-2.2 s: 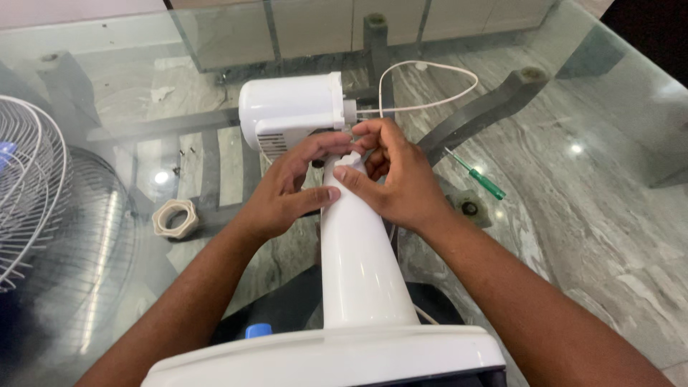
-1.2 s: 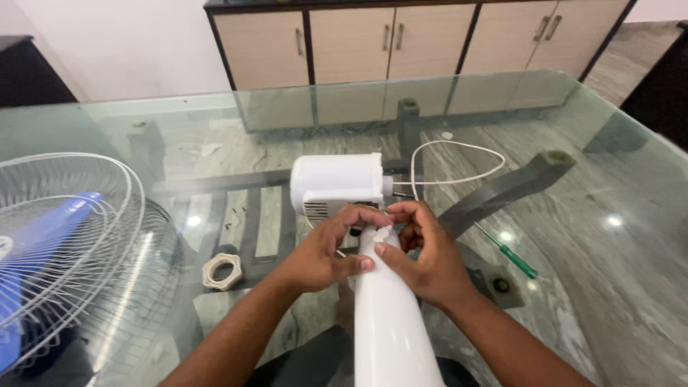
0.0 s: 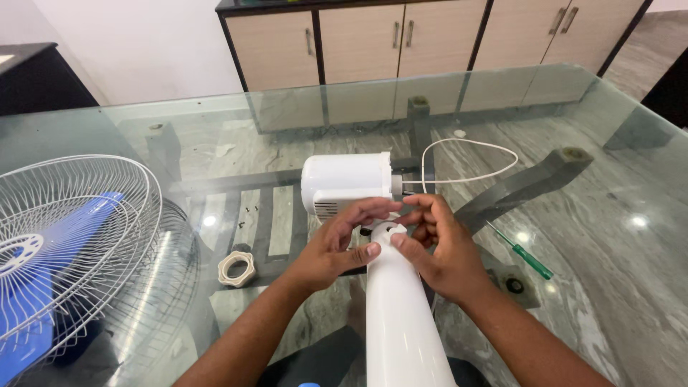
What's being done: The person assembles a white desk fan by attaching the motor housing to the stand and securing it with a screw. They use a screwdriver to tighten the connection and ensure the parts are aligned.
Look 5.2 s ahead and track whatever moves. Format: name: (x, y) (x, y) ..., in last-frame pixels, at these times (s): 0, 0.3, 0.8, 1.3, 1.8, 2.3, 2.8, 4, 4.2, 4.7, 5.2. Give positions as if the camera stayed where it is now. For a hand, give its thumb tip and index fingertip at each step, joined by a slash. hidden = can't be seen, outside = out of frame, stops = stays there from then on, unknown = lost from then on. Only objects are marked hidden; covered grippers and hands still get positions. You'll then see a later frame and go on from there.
left hand: (383, 250)/(392, 204) (384, 247)/(393, 207) (379, 234)/(385, 204) (376, 228)/(388, 215) (381, 240)/(392, 224) (369, 225)/(384, 208) (375, 237)/(392, 221) (376, 241)/(392, 209) (381, 241)/(394, 214) (385, 242)/(388, 230) (379, 236)/(382, 234)
right hand: (396, 241)/(408, 202) (390, 241)/(409, 196) (415, 229)/(413, 194) (399, 227)/(409, 198) (404, 234)/(408, 194) (415, 232)/(410, 191) (393, 242)/(408, 193) (398, 236)/(412, 193) stops

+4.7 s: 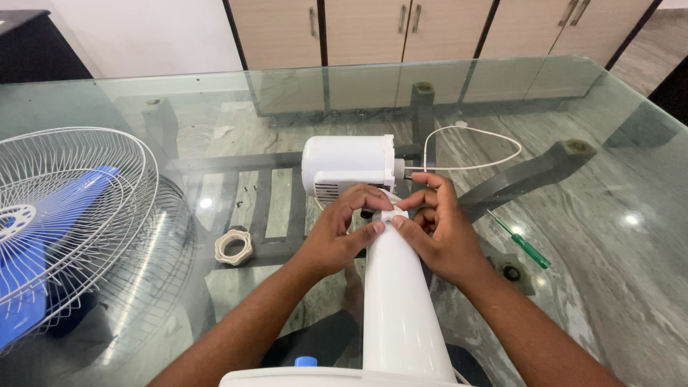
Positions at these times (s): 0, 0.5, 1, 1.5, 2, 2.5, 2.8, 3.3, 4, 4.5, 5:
left hand: (384, 227)/(388, 216) (378, 221)/(382, 219) (383, 215)/(386, 213) (385, 223)/(394, 204) (387, 217)/(389, 202) (385, 225)/(386, 209) (385, 225)/(387, 215) (384, 223)/(384, 206) (379, 220)/(391, 197) (383, 221)/(387, 191) (387, 216)/(388, 188)
right hand: (398, 220)/(418, 177) (395, 221)/(417, 178) (392, 221)/(409, 228) (401, 216)/(406, 221) (395, 232)/(398, 217) (403, 226)/(405, 219) (406, 217)/(405, 214) (400, 225)/(404, 210) (407, 217)/(403, 214) (406, 221)/(410, 203) (404, 218)/(415, 220)

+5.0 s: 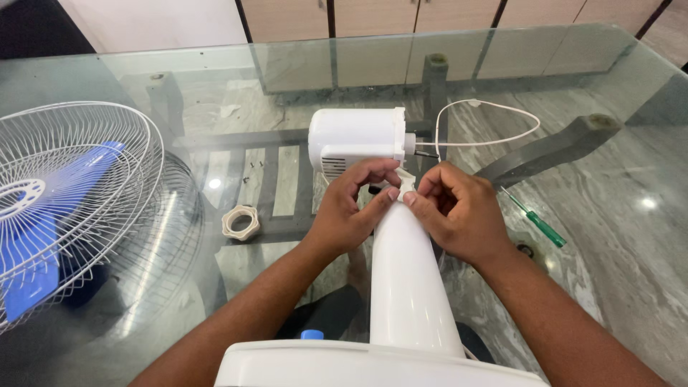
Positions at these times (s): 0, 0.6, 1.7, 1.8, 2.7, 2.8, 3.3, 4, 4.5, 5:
left hand: (394, 197)/(395, 167) (377, 188)/(388, 167) (378, 186)/(392, 162) (379, 186)/(390, 162) (388, 204)/(390, 170) (384, 203)/(385, 173) (390, 212)/(383, 161) (394, 218)/(394, 164) stops
right hand: (411, 198)/(423, 200) (414, 195)/(418, 180) (421, 180)/(436, 150) (409, 194)/(431, 159) (420, 198)/(423, 157) (414, 200)/(424, 157) (412, 200)/(430, 152) (429, 189)/(441, 142) (407, 200)/(433, 145) (439, 175)/(456, 127)

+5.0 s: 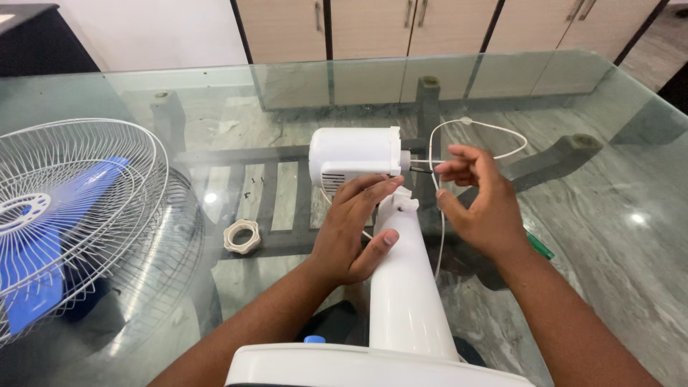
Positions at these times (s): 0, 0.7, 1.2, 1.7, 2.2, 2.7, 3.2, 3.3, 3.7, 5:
left hand: (391, 234)/(394, 186) (393, 233)/(397, 184) (394, 230)/(396, 183) (392, 232)/(397, 182) (393, 232)/(399, 189) (392, 232)/(397, 188) (386, 229)/(397, 190) (380, 226)/(397, 190) (373, 231)/(397, 182) (382, 227)/(396, 183)
right hand: (436, 191)/(452, 146) (438, 181)/(425, 178) (422, 196)/(432, 155) (413, 209)/(430, 164) (423, 199)/(442, 148) (431, 188)/(453, 137) (409, 207)/(436, 149) (413, 204)/(436, 152) (390, 216)/(413, 165) (416, 203)/(431, 157)

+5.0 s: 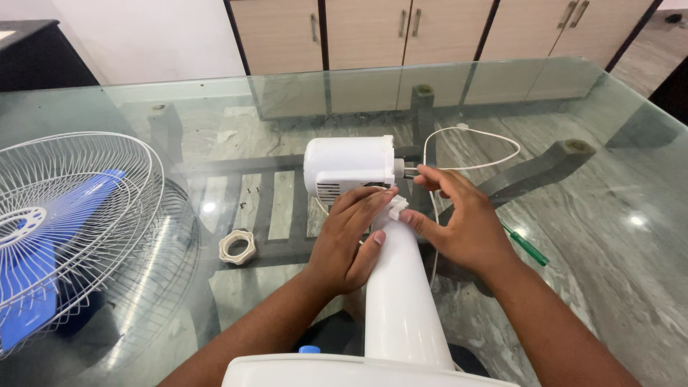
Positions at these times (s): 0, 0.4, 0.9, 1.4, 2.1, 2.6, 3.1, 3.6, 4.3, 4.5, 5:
right hand: (411, 214)/(425, 168) (426, 209)/(433, 163) (438, 197)/(451, 162) (430, 193)/(449, 157) (427, 200)/(438, 158) (425, 197)/(445, 159) (422, 191)/(441, 154) (412, 207)/(428, 166) (419, 200)/(433, 171) (403, 225)/(416, 182) (420, 204)/(432, 166)

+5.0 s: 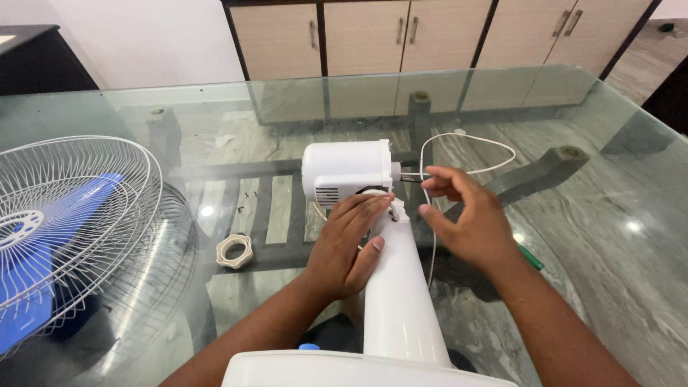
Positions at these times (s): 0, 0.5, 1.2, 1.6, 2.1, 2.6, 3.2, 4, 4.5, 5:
white wing-knob screw: (398, 212) (397, 211) (397, 207) (403, 203) (399, 202) (398, 204) (389, 201) (384, 202) (278, 145) (213, 191)
left hand: (376, 245)/(385, 201) (375, 243)/(387, 200) (375, 241)/(385, 198) (374, 242)/(385, 204) (373, 243)/(383, 209) (373, 241)/(383, 212) (376, 225)/(380, 214) (366, 209)/(378, 204) (258, 145)/(266, 140) (208, 189)/(206, 191)
right hand: (419, 208)/(430, 170) (421, 201)/(429, 170) (395, 221)/(399, 202) (408, 203)/(403, 193) (407, 208)/(402, 196) (403, 214)/(397, 196) (391, 214)/(396, 208) (387, 218)/(393, 207) (386, 221)/(387, 215) (381, 216)/(386, 216)

